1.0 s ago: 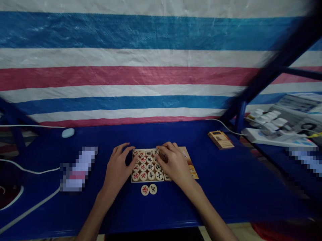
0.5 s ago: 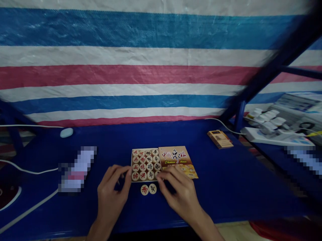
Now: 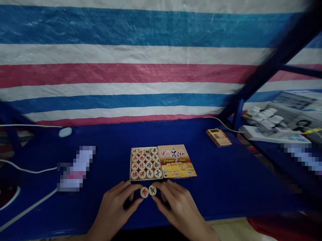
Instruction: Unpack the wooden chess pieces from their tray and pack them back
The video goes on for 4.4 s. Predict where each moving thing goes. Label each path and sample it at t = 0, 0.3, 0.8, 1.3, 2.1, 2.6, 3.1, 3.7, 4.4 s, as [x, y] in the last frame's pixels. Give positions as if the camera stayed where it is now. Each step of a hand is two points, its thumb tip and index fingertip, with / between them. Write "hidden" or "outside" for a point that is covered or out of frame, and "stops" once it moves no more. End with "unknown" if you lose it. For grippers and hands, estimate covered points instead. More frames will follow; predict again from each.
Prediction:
yellow chess box lid: [177, 161] [177, 161] [177, 161] [177, 161] [177, 161] [177, 161] [177, 161] [177, 161] [178, 172]
wooden piece, red elephant character: [144, 192] [144, 194] [145, 187] [144, 185] [145, 184] [137, 167] [141, 151] stops
wooden piece, black soldier character: [152, 191] [153, 194] [154, 187] [153, 184] [154, 184] [154, 167] [148, 151] stops
left hand: [140, 197]/[143, 188] [140, 198]/[143, 190] [142, 192]/[146, 181] [141, 191]/[145, 179] [142, 190]/[146, 179] [136, 172]/[138, 162] [139, 153]/[142, 147] [131, 162]/[136, 158] [169, 218]/[178, 197]
right hand: [156, 197]/[153, 187] [154, 201]/[154, 189] [158, 194]/[155, 184] [156, 191]/[155, 180] [156, 191]/[154, 180] [156, 172]/[154, 163] [150, 153]/[149, 149] [169, 173]/[163, 164] [189, 190]/[191, 170]

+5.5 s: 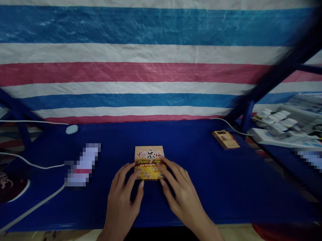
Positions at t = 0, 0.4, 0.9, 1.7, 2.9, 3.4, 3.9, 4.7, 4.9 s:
yellow chess box lid: [150, 163] [149, 163] [150, 163] [150, 163] [150, 163] [150, 161] [173, 169] [181, 160] [178, 161]
left hand: [138, 182]/[142, 169] [142, 174]/[148, 161] [136, 181]/[138, 163] [138, 181]/[135, 160] [137, 179]/[136, 160] [134, 178]/[134, 160] [151, 193]/[152, 169] [134, 176]/[134, 160] [135, 177]/[135, 161]
right hand: [165, 181]/[158, 163] [161, 177]/[155, 161] [166, 184]/[161, 165] [164, 181]/[167, 159] [163, 182]/[165, 160] [163, 185]/[168, 159] [195, 167]/[188, 164] [187, 169]/[189, 152] [179, 175]/[176, 158]

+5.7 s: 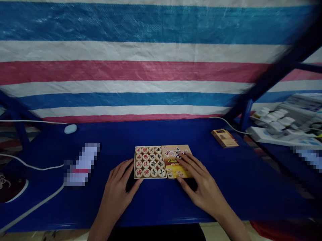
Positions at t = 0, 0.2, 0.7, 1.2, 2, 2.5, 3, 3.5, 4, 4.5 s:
wooden piece, red general character: [139, 173] [139, 173] [139, 173] [139, 172] [144, 185] [147, 183] stops
wooden piece, black advisor character: [162, 172] [162, 172] [162, 172] [162, 172] [161, 186] [155, 184] stops
wooden piece, red soldier character: [146, 173] [146, 173] [146, 173] [146, 173] [146, 173] [146, 173] [146, 173] [144, 172] [139, 187] [139, 184]
wooden piece, black soldier character: [154, 173] [154, 173] [154, 173] [154, 173] [154, 173] [154, 173] [154, 173] [156, 172] [163, 187] [163, 183]
left hand: [138, 178]/[137, 162] [138, 178]/[138, 162] [137, 178]/[137, 161] [137, 176]/[137, 170] [140, 190]/[142, 181] [144, 191]/[149, 187] [143, 180]/[144, 172] [143, 177]/[142, 170] [134, 195]/[138, 185] [135, 189]/[137, 181]
right hand: [181, 178]/[178, 159] [180, 178]/[178, 159] [180, 177]/[177, 159] [167, 176]/[163, 168] [166, 191]/[162, 181] [160, 194]/[153, 189] [161, 185]/[156, 178] [159, 177]/[159, 171] [167, 193]/[164, 184] [169, 189]/[166, 184]

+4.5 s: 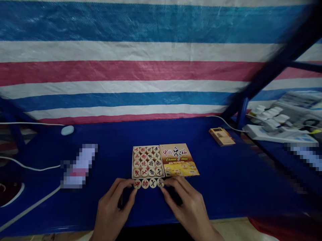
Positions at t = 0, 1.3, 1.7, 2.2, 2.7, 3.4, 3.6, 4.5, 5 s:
wooden piece, red soldier character: [137, 164] [129, 189] [130, 185] stops
wooden piece, black cannon character: [158, 163] [172, 185] [168, 183] stops
wooden piece, red cannon character: [144, 163] [144, 163] [144, 163] [144, 163] [145, 165] [145, 194] stops
wooden piece, black general character: [151, 163] [151, 163] [151, 163] [151, 163] [152, 165] [153, 194] stops
left hand: [132, 190]/[134, 181] [127, 193]/[127, 182] [127, 191]/[129, 181] [128, 180]/[130, 172] [144, 169]/[145, 166] [142, 202]/[144, 202] [142, 202]/[144, 202] [125, 189]/[126, 177] [131, 171]/[131, 164]
right hand: [166, 188]/[164, 183] [176, 192]/[173, 182] [175, 192]/[171, 187] [171, 181]/[167, 176] [154, 167]/[152, 165] [158, 200]/[155, 196] [159, 201]/[155, 194] [173, 191]/[170, 184] [167, 175]/[164, 169]

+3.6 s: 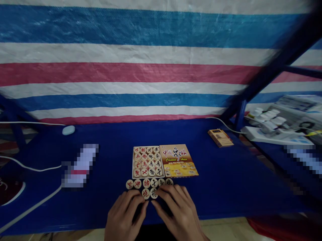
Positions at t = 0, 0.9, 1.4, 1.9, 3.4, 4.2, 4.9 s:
wooden piece, red soldier character: [137, 157] [137, 157] [137, 157] [137, 158] [137, 195] stops
wooden piece, black soldier character: [157, 157] [157, 157] [157, 157] [157, 158] [162, 193] stops
wooden piece, red elephant character: [144, 157] [144, 157] [144, 157] [144, 157] [144, 157] [144, 159] [128, 195]
wooden piece, black character: [150, 157] [150, 157] [150, 157] [150, 157] [150, 157] [151, 159] [171, 194]
left hand: [142, 201]/[145, 201] [126, 188]/[126, 177] [132, 171]/[132, 163] [137, 159]/[136, 156] [129, 202]/[132, 191] [143, 163]/[142, 157] [127, 200]/[125, 193]
right hand: [159, 201]/[156, 194] [173, 191]/[170, 184] [167, 174]/[164, 169] [159, 160]/[159, 155] [170, 200]/[169, 199] [155, 163]/[152, 160] [176, 203]/[173, 196]

